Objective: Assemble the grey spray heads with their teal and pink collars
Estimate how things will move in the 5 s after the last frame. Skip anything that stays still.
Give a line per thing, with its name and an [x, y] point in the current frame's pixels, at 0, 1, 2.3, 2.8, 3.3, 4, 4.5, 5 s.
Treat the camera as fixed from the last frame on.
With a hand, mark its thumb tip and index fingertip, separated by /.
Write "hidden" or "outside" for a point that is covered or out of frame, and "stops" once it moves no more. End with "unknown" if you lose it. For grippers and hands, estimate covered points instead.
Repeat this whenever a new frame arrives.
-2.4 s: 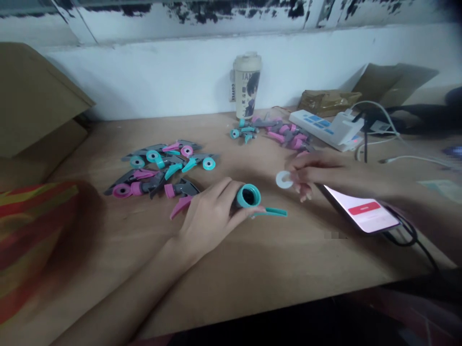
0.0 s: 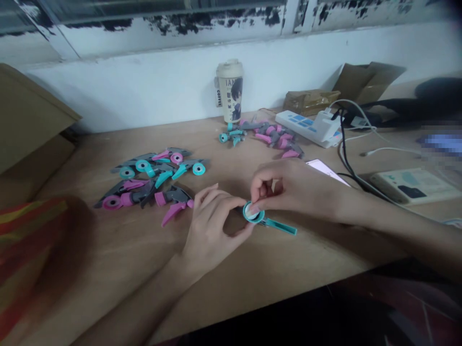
grey spray head with teal collar: [260, 217] [258, 220] [254, 224] [253, 222] [252, 208] [256, 202] stops
white ring washer: [252, 210] [251, 213] [248, 216] [247, 213] [244, 202] hidden hidden hidden
left hand: [248, 216]/[250, 210] [245, 217]/[248, 212] [245, 221]/[244, 214] [244, 219]/[244, 212] [249, 216]/[244, 206] [231, 206]/[235, 198] [232, 206]/[239, 204] [234, 202]/[239, 207]
right hand: [251, 211]/[259, 209] [258, 209]/[257, 215] [257, 219]/[262, 227] [255, 209]/[259, 220] [284, 279]/[243, 194] [252, 212]/[244, 197] [251, 216]/[243, 198] [252, 219]/[242, 198]

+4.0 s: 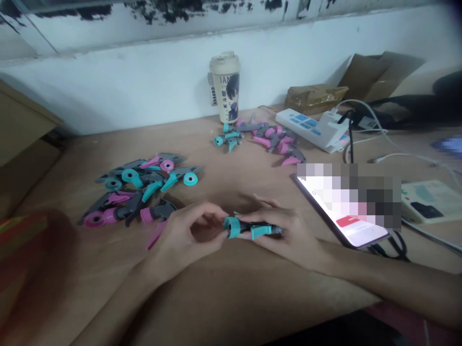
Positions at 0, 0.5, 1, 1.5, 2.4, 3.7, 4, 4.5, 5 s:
grey spray head with teal collar: [250, 229] [251, 228] [251, 230] [251, 224] [247, 222] hidden hidden [157, 206] [157, 206]
grey spray head with teal collar: [227, 140] [227, 140] [227, 140] [227, 140] [227, 140] hidden [211, 155] [246, 221] [246, 217]
left hand: [224, 231]/[228, 221] [224, 229]/[232, 228] [227, 226]/[232, 232] [218, 226]/[226, 224] [229, 224]/[226, 214] unknown
right hand: [247, 238]/[237, 221] [246, 242]/[237, 223] [246, 247]/[235, 224] [247, 236]/[241, 213] [251, 230]/[240, 214] [237, 233]/[240, 208] [243, 222]/[246, 190] [250, 226]/[240, 215] [254, 223]/[239, 212]

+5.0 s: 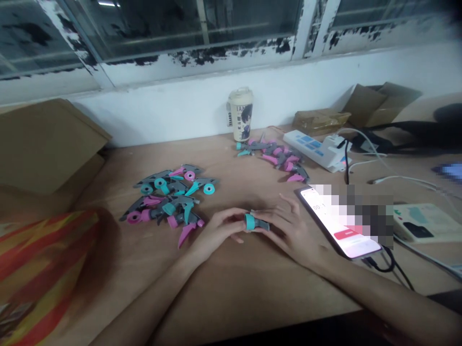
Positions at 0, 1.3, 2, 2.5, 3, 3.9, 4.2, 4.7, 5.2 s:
grey spray head with teal collar: [256, 223] [258, 228] [268, 210] [262, 218] [260, 219] [271, 227] [258, 226] [246, 217] [250, 215]
white ring washer: hidden hidden [268, 211] [257, 219] [254, 219] [272, 228] [267, 225] [257, 218] [246, 211]
left hand: [249, 223]/[254, 217] [253, 231]/[254, 224] [249, 231]/[246, 225] [247, 226]/[256, 217] [249, 218]/[256, 220] [257, 228]/[265, 212] [264, 233]/[264, 215] [246, 216]/[248, 210] [242, 213]/[247, 213]
right hand: [262, 228]/[251, 218] [262, 232]/[252, 223] [271, 218]/[267, 203] [269, 227]/[261, 211] [269, 228]/[261, 213] [274, 216]/[262, 213] [264, 218]/[252, 209] [266, 217]/[256, 203] [249, 219]/[242, 208]

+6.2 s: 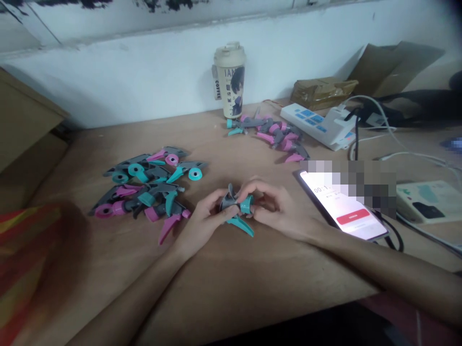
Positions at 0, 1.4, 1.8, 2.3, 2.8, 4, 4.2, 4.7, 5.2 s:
grey spray head with teal collar: [235, 207] [230, 201] [230, 200] [232, 199] [230, 207] [228, 211] [230, 213] [231, 212] [221, 212]
white ring washer: hidden hidden hidden [250, 192] [244, 202] [232, 211] [235, 213] [234, 211] hidden
left hand: [240, 208]/[239, 204] [233, 205]/[230, 195] [232, 203]/[229, 195] [235, 204]/[233, 195] [241, 218]/[237, 200] [234, 216]/[233, 202] [237, 216]/[235, 206] [238, 216]/[235, 205] [228, 212]/[226, 204]
right hand: [251, 210]/[242, 207] [249, 208]/[256, 212] [253, 203]/[261, 208] [256, 188]/[268, 205] [244, 202]/[252, 212] [243, 216]/[239, 212] [242, 220]/[236, 214] [248, 216]/[240, 212] [237, 215]/[230, 214]

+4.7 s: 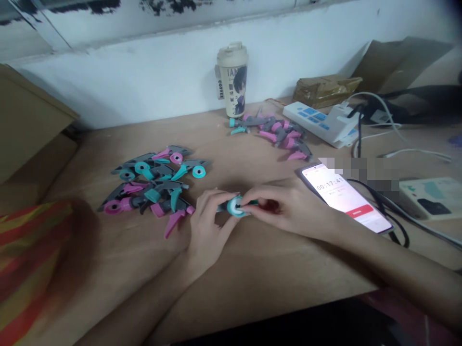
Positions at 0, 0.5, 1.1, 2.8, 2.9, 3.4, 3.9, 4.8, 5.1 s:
grey spray head with teal collar: [234, 207] [226, 205] [226, 210] [155, 182] stops
grey spray head with pink collar: [300, 152] [300, 152] [300, 152] [288, 158] [278, 164] [239, 213] [243, 214] stops
white ring washer: hidden hidden hidden [280, 152] [269, 157] hidden hidden hidden hidden
left hand: [241, 211]/[238, 200] [231, 207]/[229, 199] [232, 209]/[228, 209] [210, 209]/[213, 207] [228, 211]/[230, 207] [233, 214]/[231, 202] [235, 216]/[235, 202] stops
right hand: [250, 210]/[243, 207] [240, 210]/[232, 208] [240, 211]/[236, 207] [275, 139]/[274, 132] [266, 164]/[271, 155] [229, 220]/[228, 206] [231, 221]/[233, 209] [235, 219]/[234, 211] [239, 215]/[235, 208]

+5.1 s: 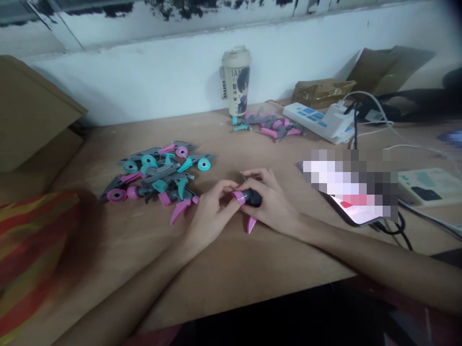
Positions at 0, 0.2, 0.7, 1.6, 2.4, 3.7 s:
left hand: [240, 201]/[241, 189] [239, 198]/[235, 194] [236, 199]/[237, 204] [237, 191]/[238, 199] [242, 202]/[239, 200] [243, 204]/[246, 197]
right hand: [243, 202]/[240, 195] [247, 200]/[243, 194] [247, 202]/[245, 196] [238, 211]/[242, 190] [238, 214]/[241, 195] [244, 201]/[245, 188]

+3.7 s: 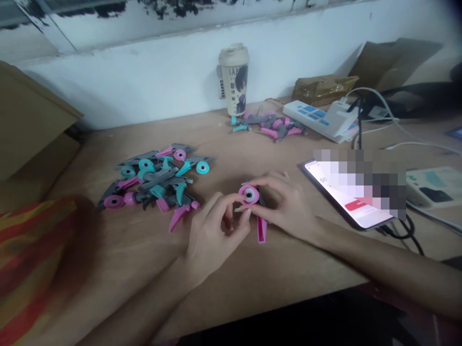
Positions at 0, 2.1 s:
grey spray head with pink collar: [253, 199] [180, 173]
left hand: [244, 211]/[247, 203] [251, 226]/[247, 233]

